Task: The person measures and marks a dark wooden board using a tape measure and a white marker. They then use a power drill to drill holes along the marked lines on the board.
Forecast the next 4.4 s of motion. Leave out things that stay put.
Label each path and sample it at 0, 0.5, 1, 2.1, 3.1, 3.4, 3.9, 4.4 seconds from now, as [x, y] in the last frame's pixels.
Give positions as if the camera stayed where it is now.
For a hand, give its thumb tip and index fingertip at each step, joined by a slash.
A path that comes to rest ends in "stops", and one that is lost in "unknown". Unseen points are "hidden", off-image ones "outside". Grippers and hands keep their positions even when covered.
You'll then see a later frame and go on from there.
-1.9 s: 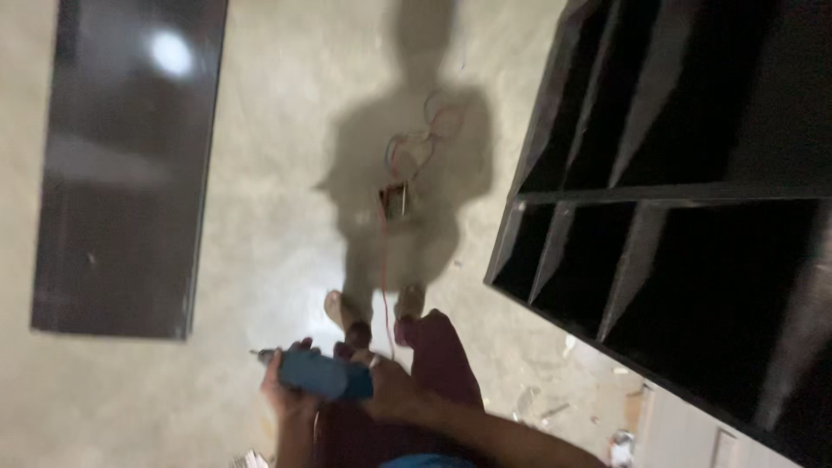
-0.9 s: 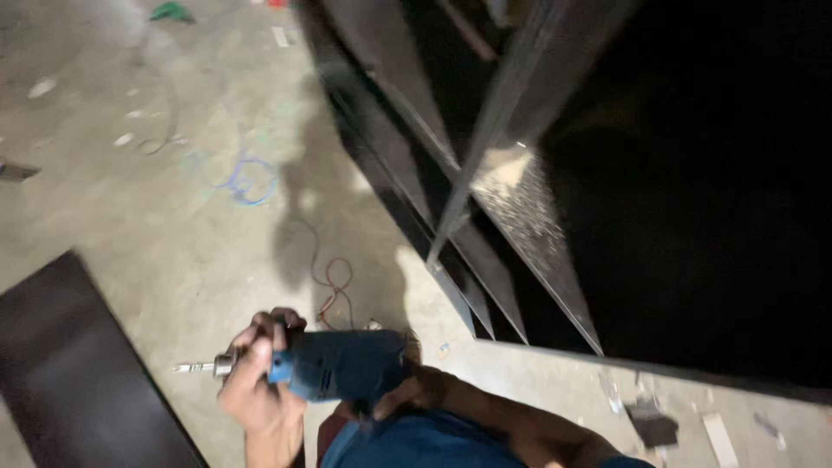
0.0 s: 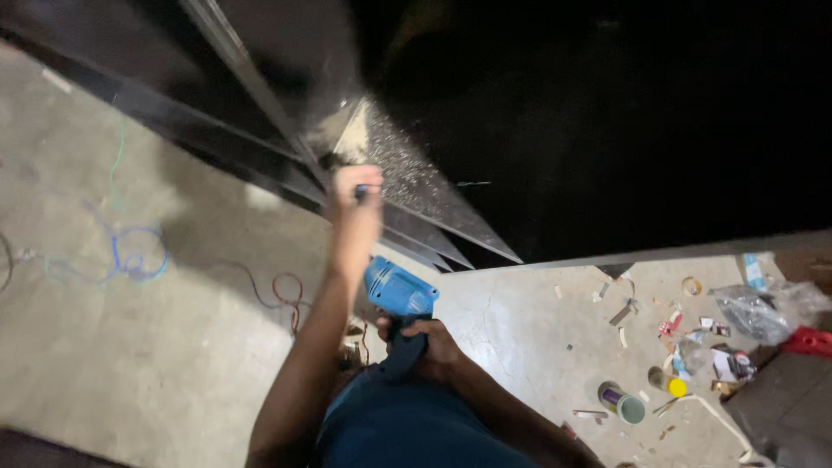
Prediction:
blue power drill: [400, 295] [333, 313] [277, 397] outside outside outside outside outside
blue-headed boring bit: [361, 192] [173, 302] outside outside outside outside outside outside
left hand: [372, 185]/[368, 173] [183, 304]/[149, 303] outside/[119, 455] outside outside outside outside outside
right hand: [408, 331]/[385, 318] [371, 351]/[344, 348] [339, 415]/[311, 423] outside outside outside outside outside

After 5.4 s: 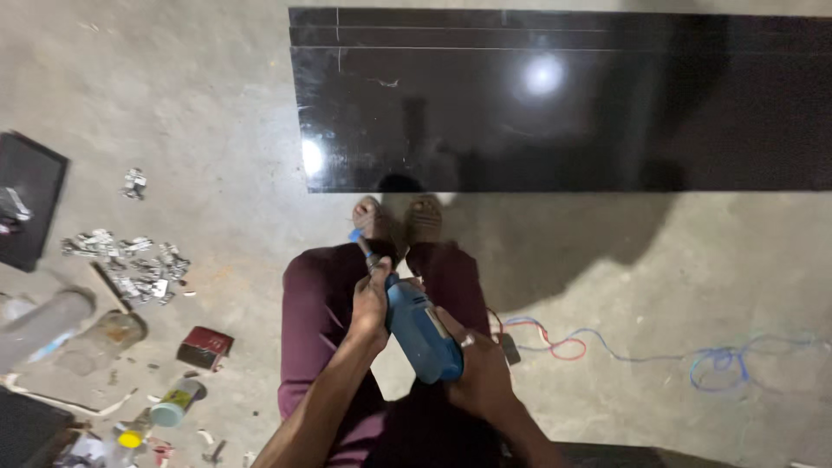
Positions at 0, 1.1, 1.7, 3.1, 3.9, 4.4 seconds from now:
blue power drill: [420, 331] [375, 67] [364, 60] [344, 42] stops
blue-headed boring bit: [358, 238] [341, 26] [344, 35] [330, 14] stops
left hand: [383, 257]/[398, 273] [347, 46]/[366, 42] [347, 54]/[375, 46] [347, 15]/[355, 39] [351, 29]/[356, 42] [348, 33]/[356, 44]
right hand: [444, 365]/[442, 308] [379, 99]/[398, 57] [364, 70]/[381, 40] [355, 64]/[358, 25] [362, 75]/[364, 35] [359, 66]/[356, 25]

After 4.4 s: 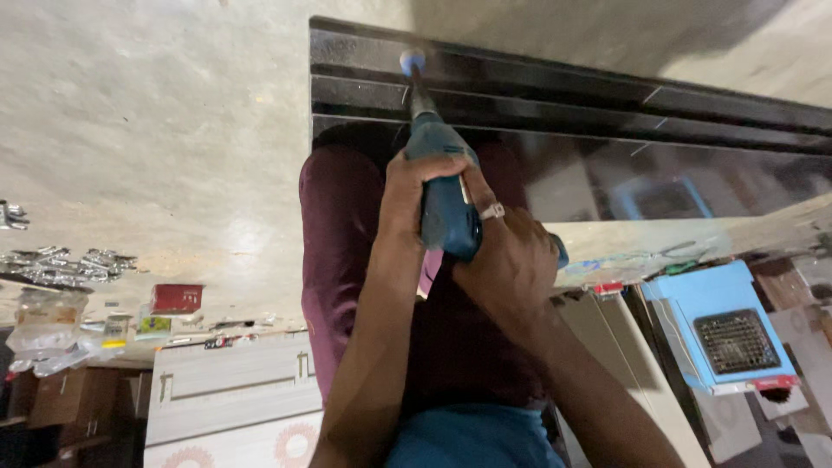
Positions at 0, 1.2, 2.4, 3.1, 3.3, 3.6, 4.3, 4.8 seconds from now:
left hand: [455, 160]/[454, 149] [454, 152]/[458, 143] [452, 155]/[453, 142] [437, 154]/[448, 147] [442, 150]/[451, 143] [434, 156]/[449, 146] [431, 159]/[451, 146] [437, 153]/[454, 141]
right hand: [469, 253]/[477, 169] [472, 242]/[476, 164] [471, 244]/[476, 181] [467, 234]/[468, 176] [467, 238]/[465, 163] [444, 232]/[460, 161] [469, 216]/[463, 168] [477, 217]/[460, 154]

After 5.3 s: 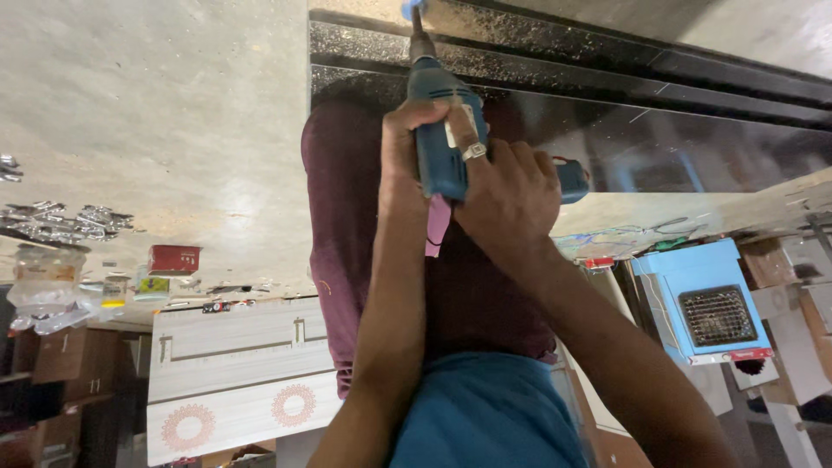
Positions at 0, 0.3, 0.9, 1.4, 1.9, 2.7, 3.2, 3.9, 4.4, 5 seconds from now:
blue power drill: [446, 130] [448, 131] [447, 134] [447, 136] [449, 135] [444, 188] [438, 176] [436, 175] stops
blue-headed boring bit: [415, 10] [411, 16] [414, 22] [414, 26] [414, 32] [405, 76] stops
left hand: [431, 105]/[455, 93] [436, 108]/[455, 89] [432, 107]/[453, 97] [437, 113]/[454, 99] [438, 107]/[458, 99] [398, 102]/[441, 113] [394, 97]/[437, 104] [407, 110]/[442, 115] [448, 144]/[452, 146] [440, 144]/[450, 144]
right hand: [448, 169]/[458, 105] [469, 176]/[461, 109] [470, 174]/[463, 108] [467, 182]/[464, 118] [478, 184]/[466, 115] [462, 242]/[476, 178] [449, 228]/[473, 166] [439, 227]/[467, 164] [434, 224]/[461, 168] [449, 223]/[461, 181]

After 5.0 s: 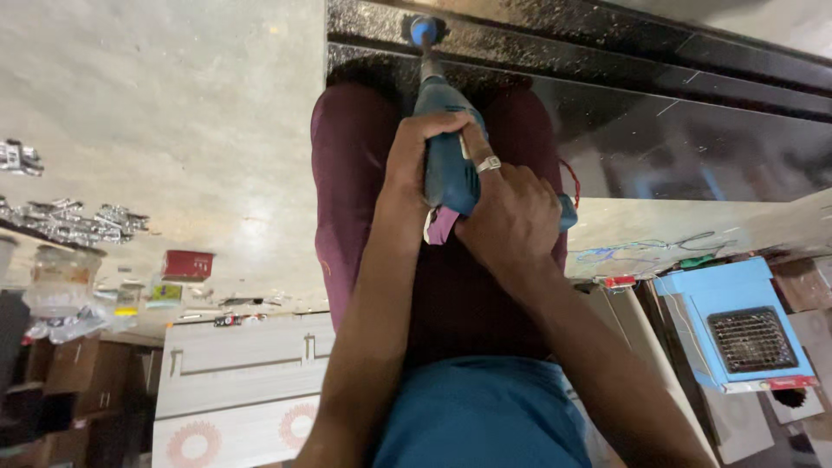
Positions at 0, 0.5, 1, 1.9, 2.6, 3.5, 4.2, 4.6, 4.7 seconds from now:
left hand: [460, 114]/[469, 117] [458, 117]/[469, 118] [449, 115]/[467, 115] [461, 117]/[473, 114] [438, 116]/[470, 115] stops
right hand: [468, 202]/[482, 154] [470, 208]/[478, 139] [467, 198]/[474, 123] [484, 203]/[488, 152] [452, 188]/[476, 163] [473, 182]/[468, 126] [450, 192]/[473, 129] [466, 182]/[475, 135] [461, 181]/[472, 128]

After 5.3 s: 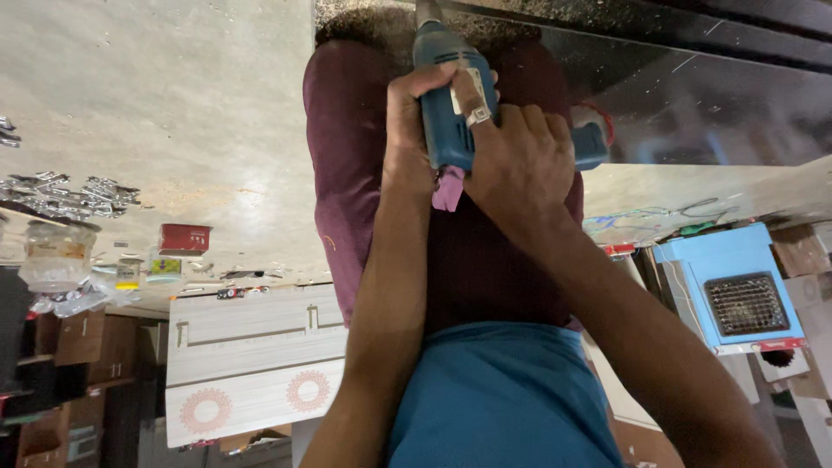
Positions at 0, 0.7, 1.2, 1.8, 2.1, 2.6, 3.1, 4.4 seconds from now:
blue power drill: [454, 96] [456, 97] [456, 97] [453, 96] [457, 115] [453, 158] [451, 151] [449, 146]
blue-headed boring bit: hidden hidden hidden outside outside [415, 36] [414, 31] [417, 27]
left hand: [437, 70]/[474, 57] [440, 63]/[464, 60] [418, 12]/[456, 22] outside/[468, 24] [422, 21]/[463, 49] [422, 62]/[440, 77] [413, 56]/[433, 81] [466, 116]/[451, 109]
right hand: [457, 141]/[470, 79] [485, 145]/[482, 83] [482, 168]/[483, 77] [475, 160]/[487, 93] [490, 181]/[491, 96] [479, 213]/[481, 135] [470, 205]/[479, 129] [464, 209]/[477, 125]

